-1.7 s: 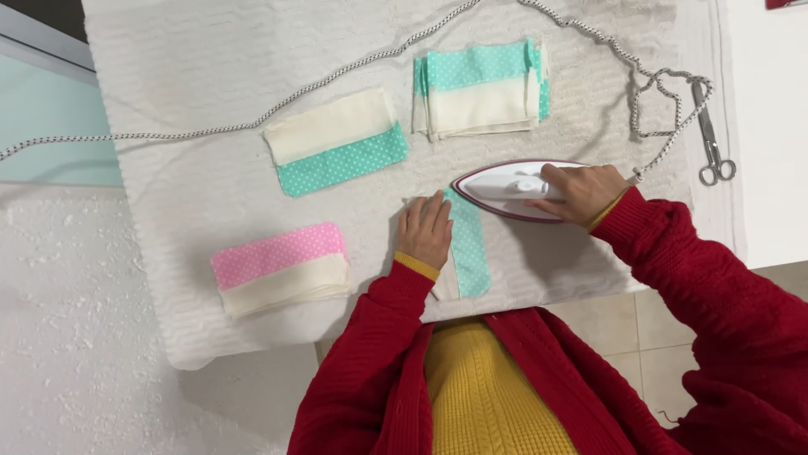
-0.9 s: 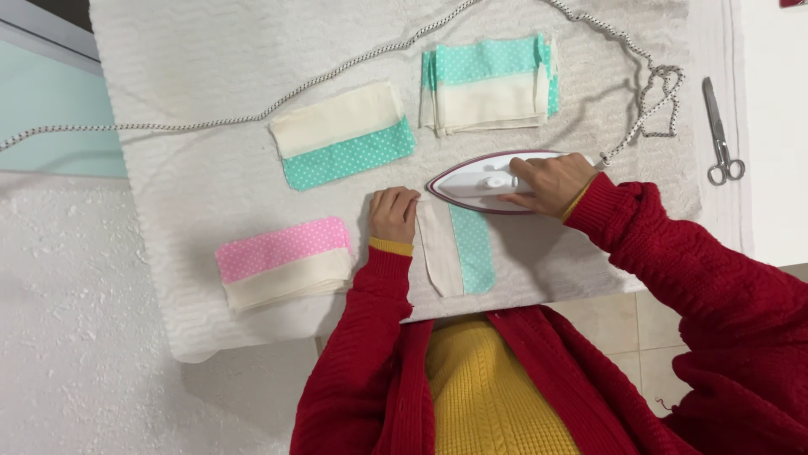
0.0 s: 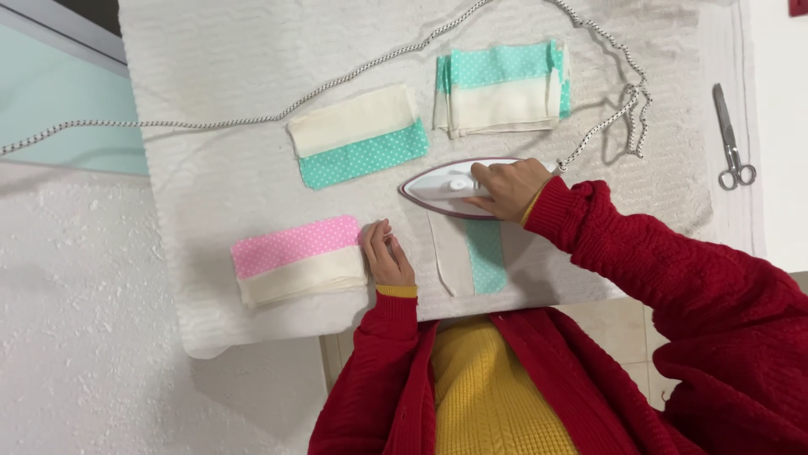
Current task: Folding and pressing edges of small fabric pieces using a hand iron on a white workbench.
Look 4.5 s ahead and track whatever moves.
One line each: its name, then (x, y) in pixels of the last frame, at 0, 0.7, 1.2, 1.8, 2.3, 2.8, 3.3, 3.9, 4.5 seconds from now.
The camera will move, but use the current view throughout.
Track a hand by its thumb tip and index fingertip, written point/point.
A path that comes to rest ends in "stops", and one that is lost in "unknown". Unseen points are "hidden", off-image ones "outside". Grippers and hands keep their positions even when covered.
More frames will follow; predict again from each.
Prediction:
white and maroon corded iron: (477, 188) (518, 193) (554, 178) (482, 188) (482, 186) (482, 188) (511, 190) (539, 186) (518, 191)
left hand: (391, 238)/(385, 221) (435, 235)/(427, 201) (431, 236)/(423, 203) (406, 230)/(397, 211) (406, 230)/(400, 213) (405, 228)/(399, 211) (415, 230)/(421, 216) (416, 231)/(416, 219) (427, 202)/(426, 185)
right hand: (467, 198)/(488, 179) (510, 203)/(526, 179) (544, 189)/(570, 170) (471, 198)/(492, 176) (472, 200)/(492, 181) (469, 206)/(491, 184) (502, 202)/(520, 181) (531, 196)/(550, 174) (506, 198)/(528, 177)

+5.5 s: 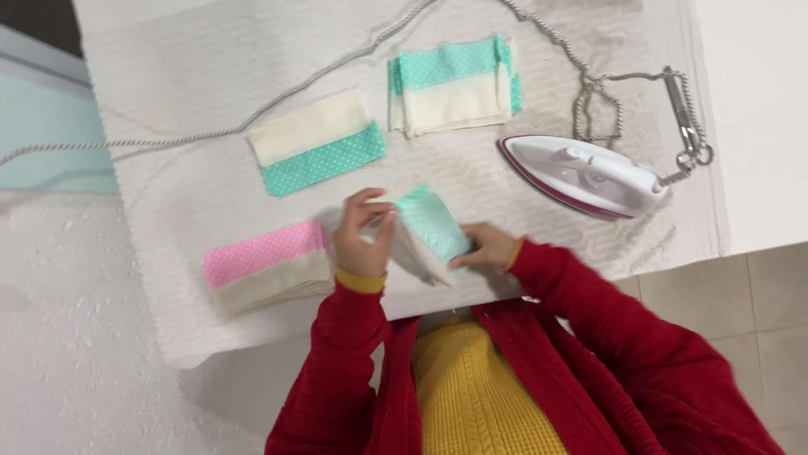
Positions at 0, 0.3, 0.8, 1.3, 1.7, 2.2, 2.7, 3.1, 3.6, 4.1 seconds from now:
mint polka-dot and cream fabric piece: (425, 235) (438, 242) (446, 252) (451, 242) (451, 243) (453, 245) stops
left hand: (393, 212)/(379, 194) (427, 296)/(410, 276) (431, 216)/(423, 189) (431, 205)/(429, 199) (426, 213)/(431, 206) (425, 219)/(435, 206) (427, 220)/(435, 208) (430, 220)/(444, 201) (422, 226)/(457, 201) (425, 224)/(461, 198)
right hand: (453, 269)/(443, 239) (442, 208)/(432, 170) (454, 208)/(446, 189) (464, 197)/(460, 188) (473, 201)/(466, 195) (475, 204)/(467, 198) (475, 203)/(466, 198) (476, 202)/(467, 197) (480, 203)/(475, 194) (524, 189)/(512, 179)

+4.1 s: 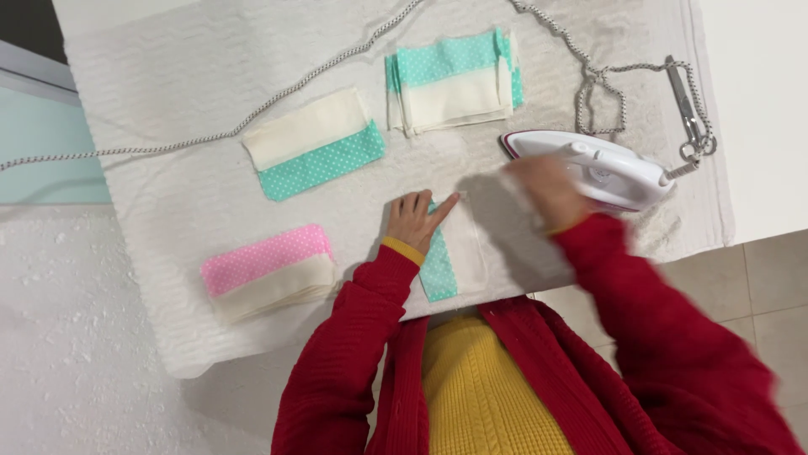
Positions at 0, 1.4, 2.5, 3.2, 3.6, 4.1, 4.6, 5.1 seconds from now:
white and maroon corded iron: (590, 168) (512, 196) (493, 188) (475, 190) (505, 188) (490, 186) (474, 188) (490, 191)
left hand: (419, 219)/(456, 192) (413, 227)/(423, 205) (402, 211)/(405, 205) (375, 230)/(379, 211) (391, 232)/(404, 203) (389, 231)/(399, 205) (378, 225)/(374, 204) (393, 228)/(404, 202)
right hand: (520, 182)/(508, 172) (495, 210)/(513, 182) (475, 203)/(496, 178) (458, 208)/(476, 179) (489, 213)/(504, 182) (477, 203)/(497, 179) (453, 205)/(472, 180) (472, 205)/(494, 185)

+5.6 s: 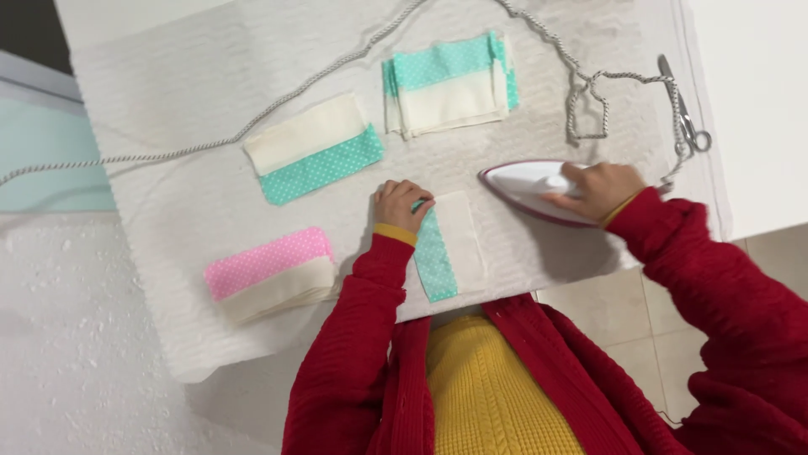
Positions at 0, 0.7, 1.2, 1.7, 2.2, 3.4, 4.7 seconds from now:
white and maroon corded iron: (563, 192) (603, 164) (603, 164) (603, 164) (603, 164) (603, 164) (576, 178)
mint polka-dot and cream fabric piece: (448, 245) (457, 195) (456, 64) (463, 60) stops
mint polka-dot and cream fabric piece: (313, 149) (313, 149) (313, 149) (313, 149) (324, 141) (416, 208) (451, 226)
left hand: (433, 204)/(430, 200) (445, 156)/(438, 138) (407, 75)/(391, 66) (404, 139)/(380, 111) (377, 147)/(372, 145) (398, 206)/(390, 201) (448, 294)/(457, 283)
right hand: (547, 199)/(568, 177) (468, 235)/(468, 194) (495, 56)/(496, 16) (456, 151)/(458, 131) (463, 194)/(464, 180) (422, 219)/(411, 174) (569, 181)/(583, 159)

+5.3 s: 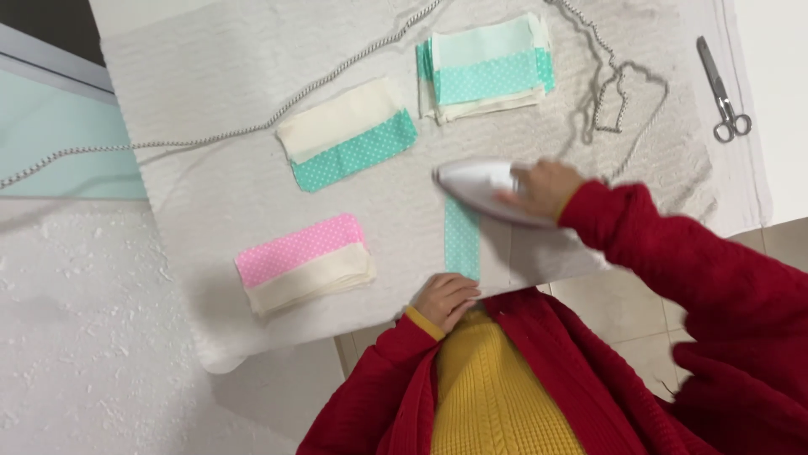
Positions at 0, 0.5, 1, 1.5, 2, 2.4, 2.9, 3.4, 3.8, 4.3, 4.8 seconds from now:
white and maroon corded iron: (518, 193) (510, 172) (508, 210) (594, 181) (635, 163) stops
left hand: (471, 305)/(476, 295) (470, 307)/(477, 297) (409, 243)/(413, 240) (449, 194)/(445, 164) (459, 196)/(456, 184) (456, 189)/(456, 185) (453, 208)/(458, 193) (485, 264)/(482, 224) (454, 201)/(458, 188) (448, 225)/(462, 200) (456, 225)/(464, 200)
right hand: (498, 189)/(522, 183) (490, 172)/(517, 160) (488, 218)/(510, 206) (579, 175)/(603, 163) (472, 198)/(471, 172) (469, 194)/(473, 181) (476, 198)/(475, 191) (478, 204)/(475, 193) (475, 200)/(473, 193) (470, 203)/(470, 195) (492, 203)/(484, 194)

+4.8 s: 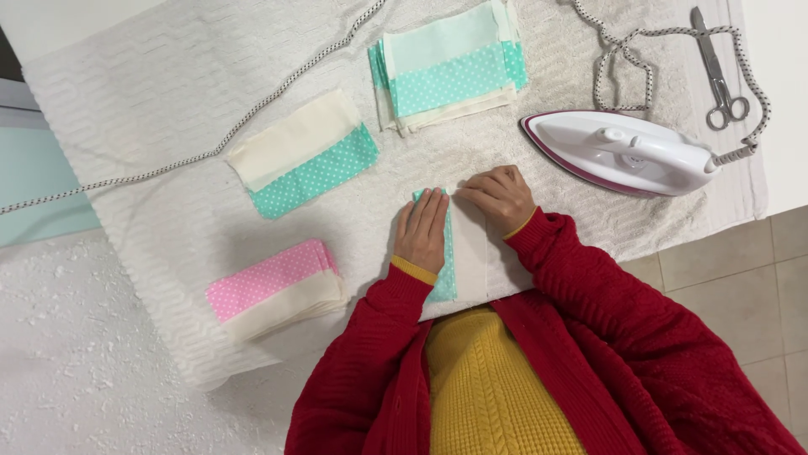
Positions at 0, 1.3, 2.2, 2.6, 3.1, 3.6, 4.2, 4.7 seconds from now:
white and maroon corded iron: (617, 152) (617, 152) (568, 202) (546, 195) (501, 191) (472, 187) (470, 181) (523, 191)
left hand: (437, 222)/(442, 195) (470, 224)/(465, 187) (470, 221)/(466, 186) (455, 225)/(440, 191) (409, 224)/(393, 195) (377, 228)/(373, 200) (381, 227)/(378, 199) (419, 230)/(416, 200)
right hand: (471, 196)/(462, 189) (485, 203)/(476, 189) (550, 216)/(566, 187) (524, 214)/(547, 187) (478, 208)/(502, 181) (452, 205)/(476, 179) (455, 201)/(476, 177) (504, 206)/(523, 175)

